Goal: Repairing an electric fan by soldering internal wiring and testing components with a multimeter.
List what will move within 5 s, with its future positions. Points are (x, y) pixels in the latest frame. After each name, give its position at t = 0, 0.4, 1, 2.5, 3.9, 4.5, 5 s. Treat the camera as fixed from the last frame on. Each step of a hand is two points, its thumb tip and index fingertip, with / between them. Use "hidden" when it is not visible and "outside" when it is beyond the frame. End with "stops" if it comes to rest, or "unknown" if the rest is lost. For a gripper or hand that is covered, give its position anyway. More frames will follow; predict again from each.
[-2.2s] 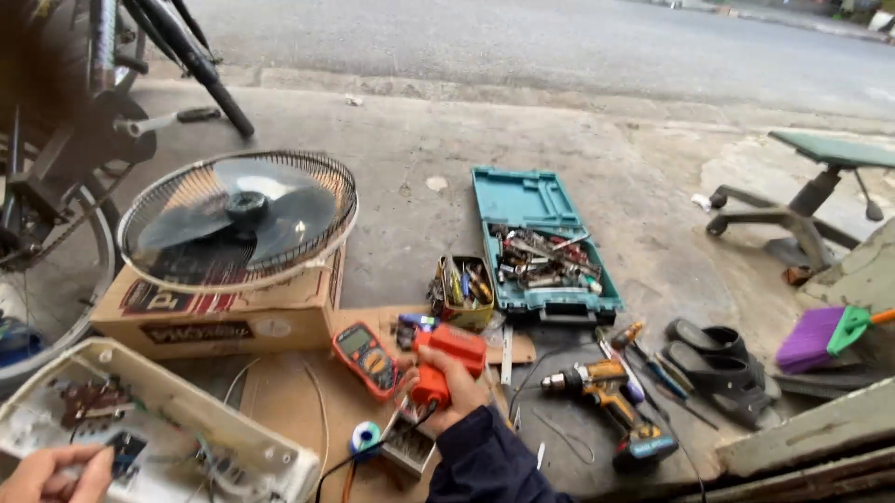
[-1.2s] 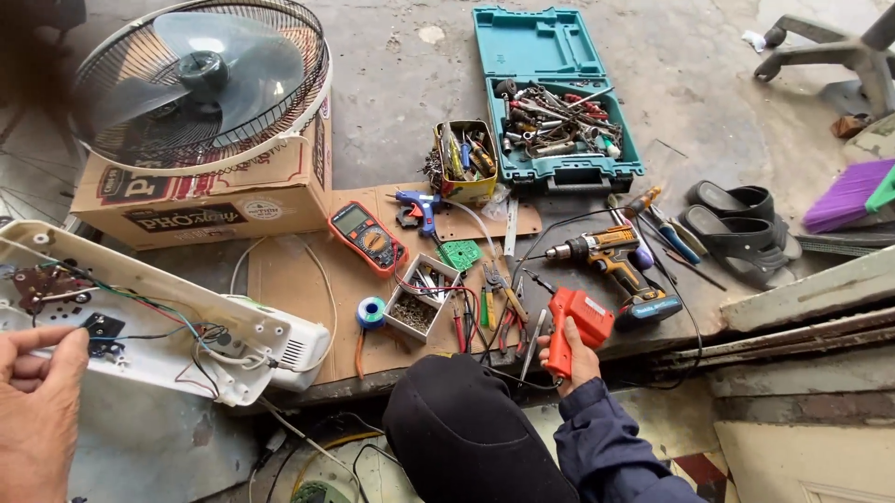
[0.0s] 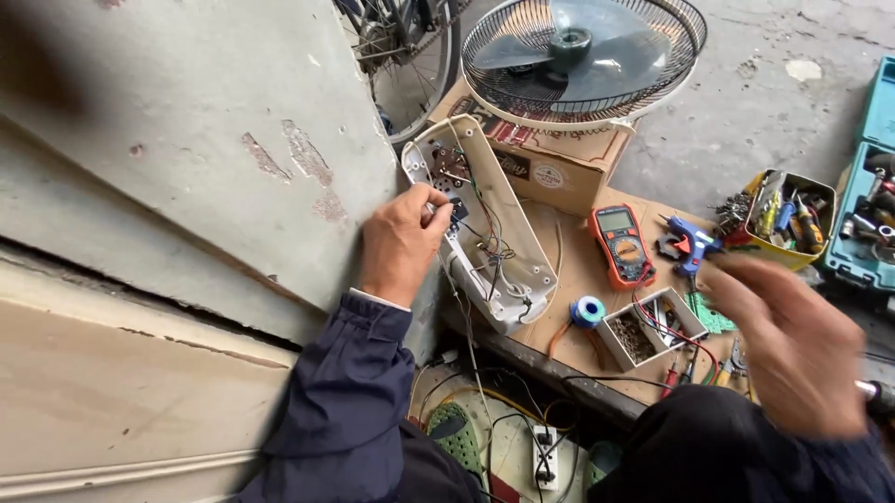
left hand: (448, 208)/(442, 205) (443, 208)/(434, 197) (444, 202)/(436, 183) (437, 213)/(446, 191) (363, 354)/(401, 351) (485, 363)/(484, 362) (498, 294)/(467, 290)
right hand: (708, 280)/(705, 266) (531, 204)/(531, 204) (530, 223)/(523, 223) (531, 222)/(524, 220) (558, 319)/(570, 299) (582, 288)/(590, 273) (531, 255)/(523, 250)

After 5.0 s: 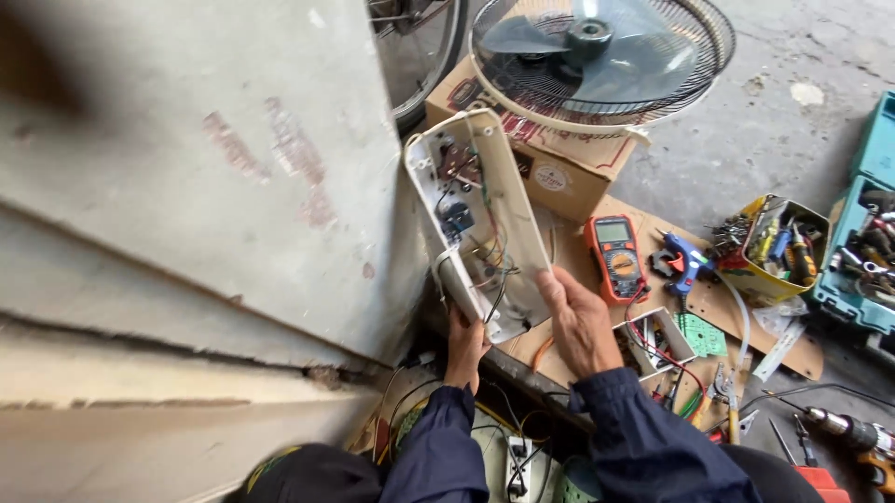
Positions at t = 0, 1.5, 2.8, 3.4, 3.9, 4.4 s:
white fan body with open base and motor: (478, 231) (586, 194) (567, 271) stops
grey fan plug with white cord: (425, 362) (425, 362) (425, 362) (425, 362) (415, 374) (405, 388)
left hand: (491, 306)/(455, 295) (502, 282)/(484, 285) (295, 424)/(311, 425) (390, 400)/(412, 387) (429, 366)/(428, 360) (402, 408)/(391, 384)
right hand: (537, 273)/(527, 264) (630, 225)/(628, 247) (537, 496)/(530, 493) outside outside (517, 498)/(518, 482)

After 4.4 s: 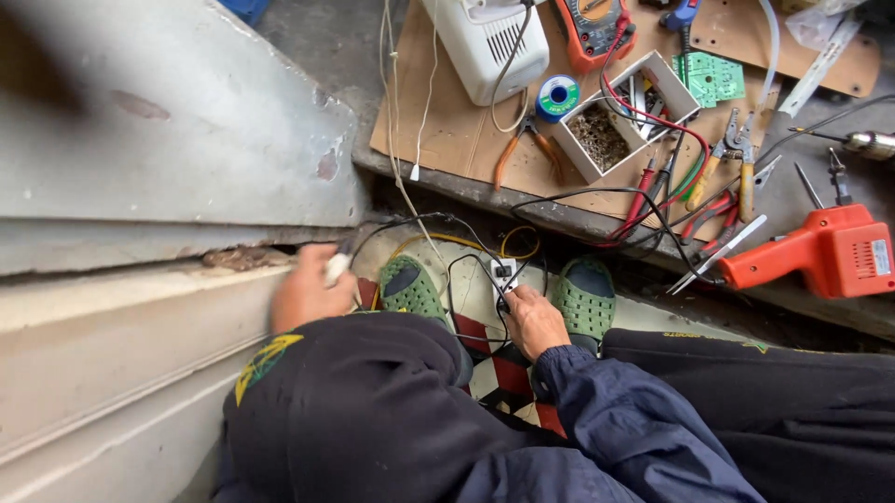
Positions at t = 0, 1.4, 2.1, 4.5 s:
grey fan plug with white cord: (343, 254) (475, 315) (445, 284) (474, 306)
left hand: (348, 275)/(332, 253) (468, 329)/(470, 332) (440, 293)/(438, 285) (471, 311)/(465, 302)
right hand: (509, 321)/(508, 308) (517, 323)/(502, 305) (509, 326)/(503, 316) outside

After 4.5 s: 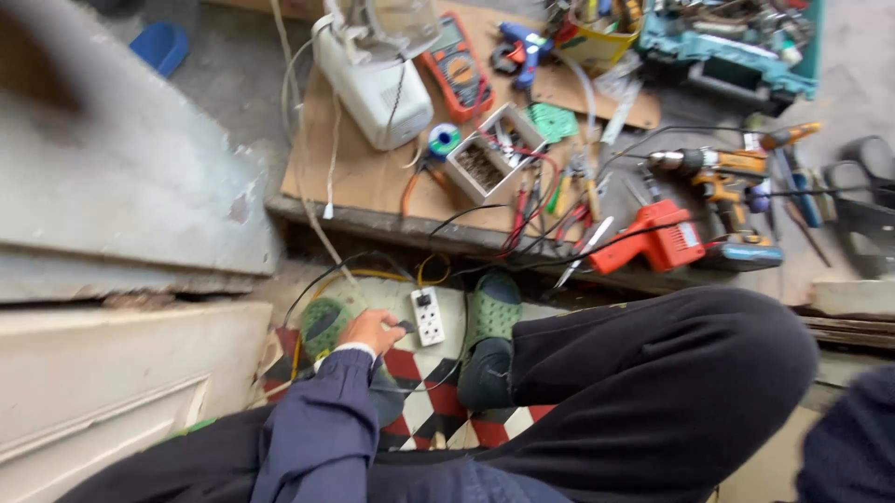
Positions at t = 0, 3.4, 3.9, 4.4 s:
grey fan plug with white cord: (404, 327) (422, 335) (412, 329) (409, 331)
left hand: (402, 330)/(395, 325) (421, 340)/(414, 334) (414, 333)/(407, 329) (407, 336)/(403, 329)

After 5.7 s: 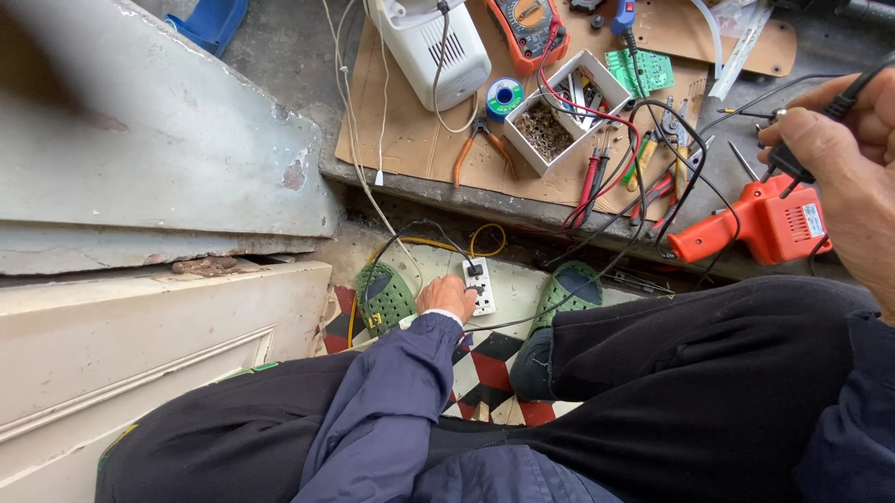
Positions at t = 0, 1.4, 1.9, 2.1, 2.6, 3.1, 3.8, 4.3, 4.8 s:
white fan body with open base and motor: (431, 42) (431, 42) (431, 42) (431, 42) (431, 42) outside outside outside outside
black power plug with black cord: (793, 158) (815, 132) (776, 141) (795, 126) hidden hidden hidden hidden hidden
left hand: (471, 293)/(461, 310) (476, 281)/(480, 280) (481, 254)/(477, 257) (485, 265)/(474, 274) (336, 370)/(331, 286) (415, 242)/(375, 242) (390, 226)/(376, 222) (410, 232)/(374, 238) (404, 239)/(372, 245)
right hand: (796, 116)/(802, 111) (786, 136)/(787, 144) (742, 162)/(765, 185) (765, 133)/(810, 176) outside outside outside outside outside

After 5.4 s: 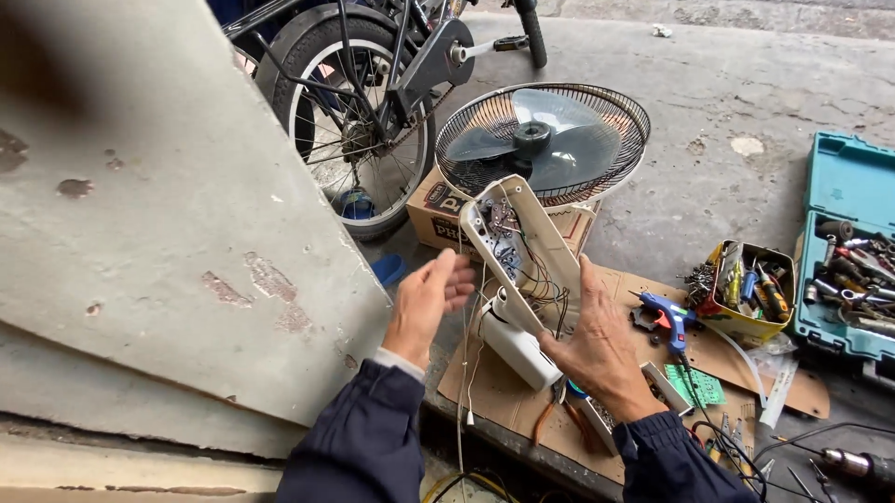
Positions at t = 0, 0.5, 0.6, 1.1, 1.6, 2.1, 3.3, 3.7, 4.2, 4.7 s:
left hand: (450, 251)/(466, 263) (459, 199)/(479, 214) (461, 198)/(468, 201) (466, 200)/(463, 200) (466, 199)/(461, 201) (463, 200)/(458, 204) (463, 201)/(459, 204) (460, 199)/(457, 206) (447, 190)/(448, 199) (456, 196)/(453, 205)
right hand: (545, 338)/(583, 256) (543, 345)/(583, 260) (542, 344)/(582, 261) (542, 345)/(583, 262) (541, 341)/(580, 260) (532, 345)/(577, 260) (614, 291)/(641, 262) (593, 301)/(619, 272) (592, 316)/(612, 280) (592, 317)/(610, 279)

